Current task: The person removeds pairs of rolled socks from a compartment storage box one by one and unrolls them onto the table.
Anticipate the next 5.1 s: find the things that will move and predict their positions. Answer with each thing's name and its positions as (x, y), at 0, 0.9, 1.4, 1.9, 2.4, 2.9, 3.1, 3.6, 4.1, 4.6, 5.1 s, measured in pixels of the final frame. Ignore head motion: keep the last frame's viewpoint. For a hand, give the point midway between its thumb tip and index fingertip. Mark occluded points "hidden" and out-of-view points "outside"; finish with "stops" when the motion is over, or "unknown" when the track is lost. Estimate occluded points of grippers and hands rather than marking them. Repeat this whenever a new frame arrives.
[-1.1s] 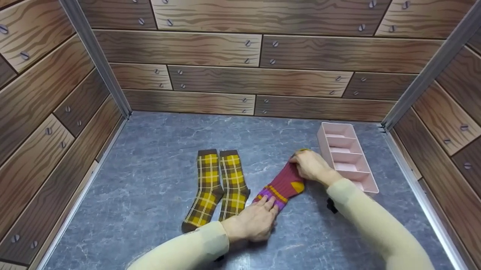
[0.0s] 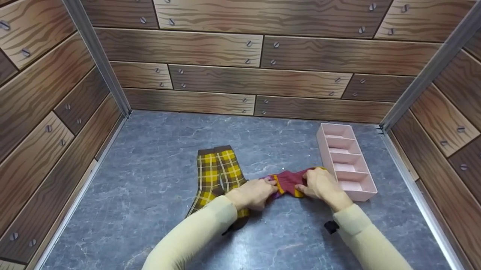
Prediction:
maroon sock with purple cuff and yellow toe: (290, 182) (289, 193) (291, 193) (276, 197) (267, 189) stops
left hand: (275, 200) (271, 189) (280, 180) (275, 180) (270, 169) (269, 165) (268, 161) (267, 153) (271, 149) stops
right hand: (306, 189) (313, 211) (315, 212) (289, 229) (278, 220) (281, 217) (284, 216) (285, 220) (284, 223) (285, 220) (287, 220)

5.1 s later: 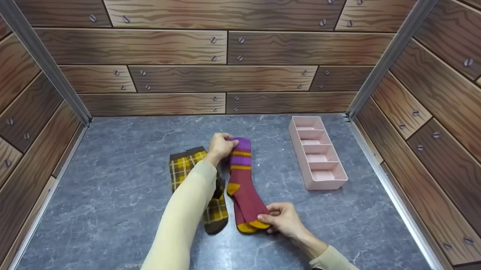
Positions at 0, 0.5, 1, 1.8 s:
maroon sock with purple cuff and yellow toe: (243, 184) (259, 183) (268, 183) (269, 185)
left hand: (244, 145) (256, 141) (265, 141) (265, 149)
right hand: (266, 216) (285, 216) (293, 217) (295, 220)

